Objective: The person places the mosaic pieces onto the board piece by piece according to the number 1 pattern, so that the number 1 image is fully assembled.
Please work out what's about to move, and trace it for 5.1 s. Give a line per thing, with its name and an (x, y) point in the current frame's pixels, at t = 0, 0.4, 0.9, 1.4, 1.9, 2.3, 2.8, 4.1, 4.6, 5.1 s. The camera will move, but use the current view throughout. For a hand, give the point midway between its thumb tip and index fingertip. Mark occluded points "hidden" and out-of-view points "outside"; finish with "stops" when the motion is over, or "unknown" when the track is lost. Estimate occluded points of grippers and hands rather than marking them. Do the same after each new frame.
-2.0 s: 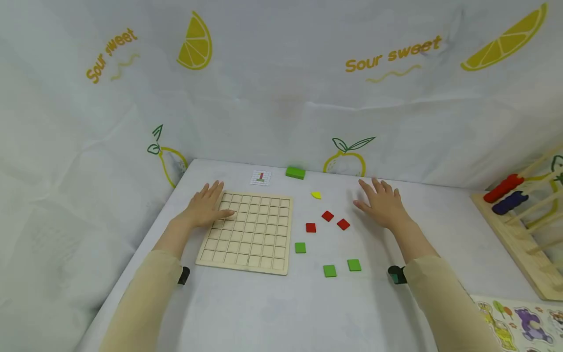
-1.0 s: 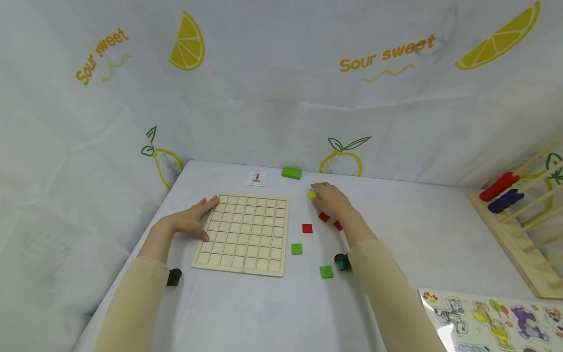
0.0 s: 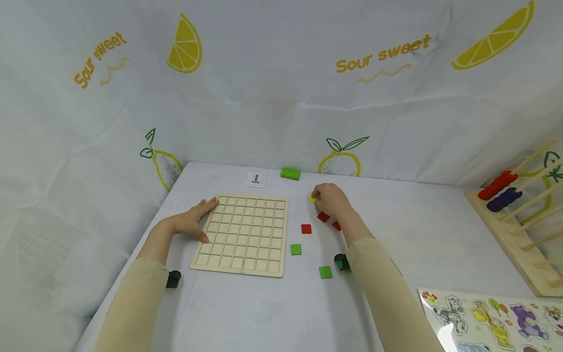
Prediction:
yellow mosaic tile: (313, 199) (315, 199) (309, 192) (285, 197) (262, 204) (248, 206) (244, 206) (239, 209) stops
right hand: (322, 200) (322, 200) (313, 193) (290, 196) (270, 201) (255, 204) (251, 204) (246, 207) stops

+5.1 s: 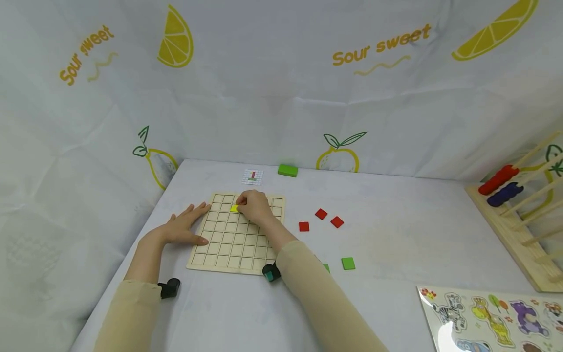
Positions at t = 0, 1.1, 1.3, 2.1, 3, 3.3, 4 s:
right hand: (242, 206) (307, 187) (315, 191) (328, 207) (329, 215) (330, 214) (331, 209)

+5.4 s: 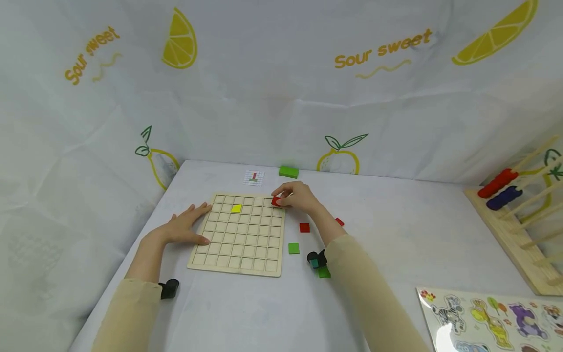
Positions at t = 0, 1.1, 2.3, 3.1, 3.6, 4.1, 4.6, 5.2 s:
red square mosaic tile: (276, 201) (245, 208) stops
right hand: (281, 199) (251, 206) (253, 207) (270, 198) (301, 192) (317, 196) (322, 203) (319, 213)

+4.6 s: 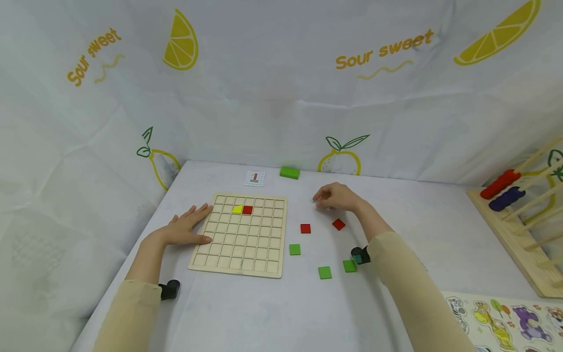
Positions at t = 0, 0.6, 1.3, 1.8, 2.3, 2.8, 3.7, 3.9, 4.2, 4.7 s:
red square mosaic tile: (305, 228) (305, 228) (304, 226) (304, 226) (301, 222) (287, 209) (264, 211) (260, 211) (253, 212) (245, 215)
right hand: (323, 204) (320, 214) (313, 227) (313, 227) (309, 220) (295, 209) (270, 209) (266, 209) (258, 209) (252, 212)

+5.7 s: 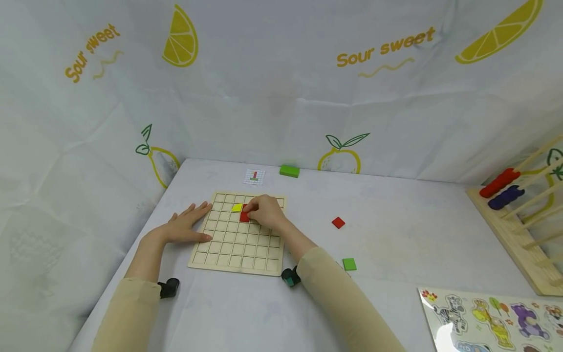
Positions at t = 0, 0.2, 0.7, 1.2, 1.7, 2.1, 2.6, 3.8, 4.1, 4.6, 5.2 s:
red square mosaic tile: (338, 222) (338, 222) (338, 222) (338, 222) (338, 222) (338, 222) (338, 222) (336, 219) (336, 218) (335, 215) (320, 207)
right hand: (252, 214) (252, 214) (262, 205) (299, 196) (323, 199) (337, 209) (345, 219) (347, 222) (347, 221) (345, 218) (328, 206)

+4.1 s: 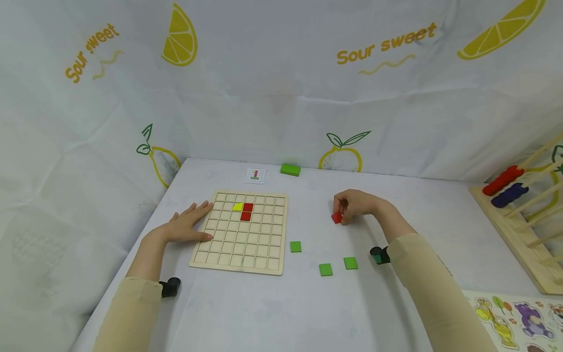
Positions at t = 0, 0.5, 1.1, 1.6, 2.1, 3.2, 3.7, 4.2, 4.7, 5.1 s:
red square mosaic tile: (337, 217) (336, 214) (321, 206) (304, 202) (285, 206) (247, 219) (244, 223) stops
right hand: (348, 220) (346, 217) (329, 204) (311, 201) (291, 203) (253, 216) (250, 220) (250, 223) (250, 222) (255, 211)

